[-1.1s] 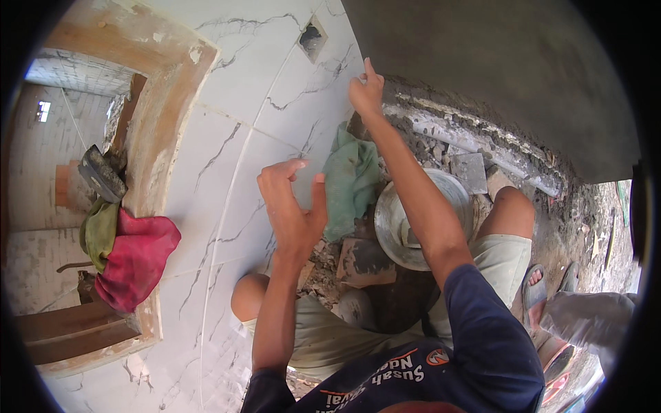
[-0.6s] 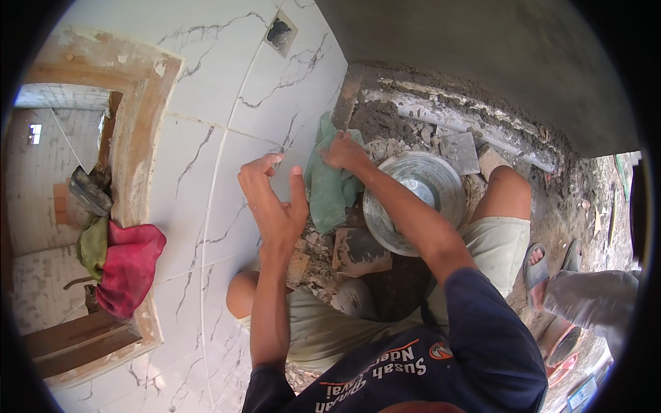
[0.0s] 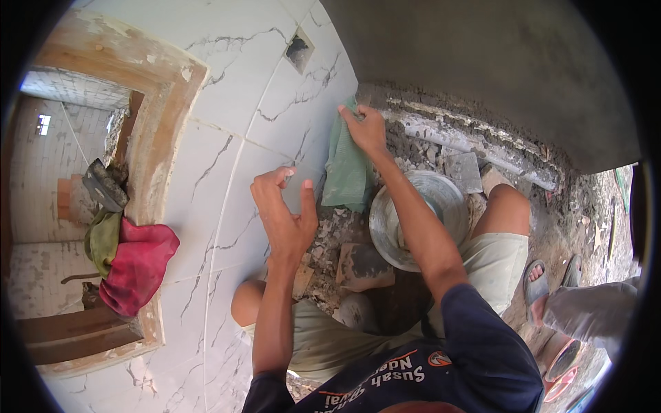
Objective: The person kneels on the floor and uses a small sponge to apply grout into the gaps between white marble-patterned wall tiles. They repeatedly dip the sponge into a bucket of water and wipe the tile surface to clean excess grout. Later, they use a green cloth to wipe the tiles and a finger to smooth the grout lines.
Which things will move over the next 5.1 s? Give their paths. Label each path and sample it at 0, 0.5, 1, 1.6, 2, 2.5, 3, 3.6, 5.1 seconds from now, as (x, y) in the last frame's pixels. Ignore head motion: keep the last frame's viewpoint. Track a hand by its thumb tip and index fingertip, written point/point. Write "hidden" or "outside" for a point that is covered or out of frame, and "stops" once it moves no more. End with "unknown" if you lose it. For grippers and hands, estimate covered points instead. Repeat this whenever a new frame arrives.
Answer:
green cloth: (346, 163) (352, 145) (350, 149) (347, 149) (347, 155) (348, 153) (352, 160) (350, 174) (341, 196)
left hand: (305, 183)/(290, 170) (304, 184)/(290, 172) (309, 183)/(297, 170) (309, 184)/(296, 172) (310, 185)/(298, 171) (314, 182)/(302, 169) (315, 182)/(302, 168) (316, 188)/(303, 172) (399, 212)/(398, 201)
right hand: (340, 110)/(351, 118) (331, 62)/(342, 62) (322, 71)/(324, 63) (328, 62)/(328, 51) (326, 75)/(328, 63) (336, 68)/(342, 55) (321, 85)/(320, 71) (319, 202)/(322, 201) (374, 301)/(370, 293)

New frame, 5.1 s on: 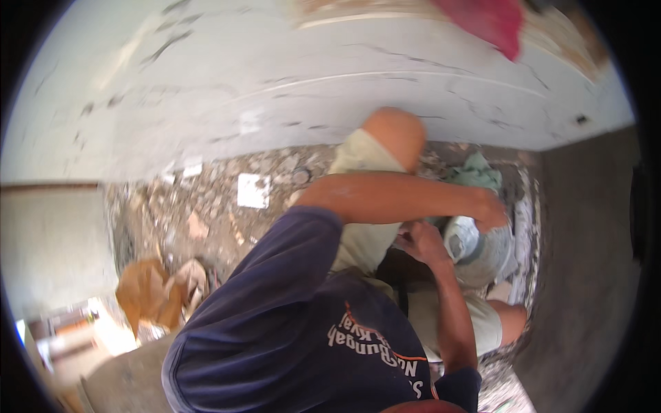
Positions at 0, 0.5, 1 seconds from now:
left hand: (483, 228)/(489, 223) (498, 221)/(503, 219) (491, 229)/(494, 226)
right hand: (398, 242)/(401, 233) (411, 238)/(409, 218) (396, 257)/(404, 243)

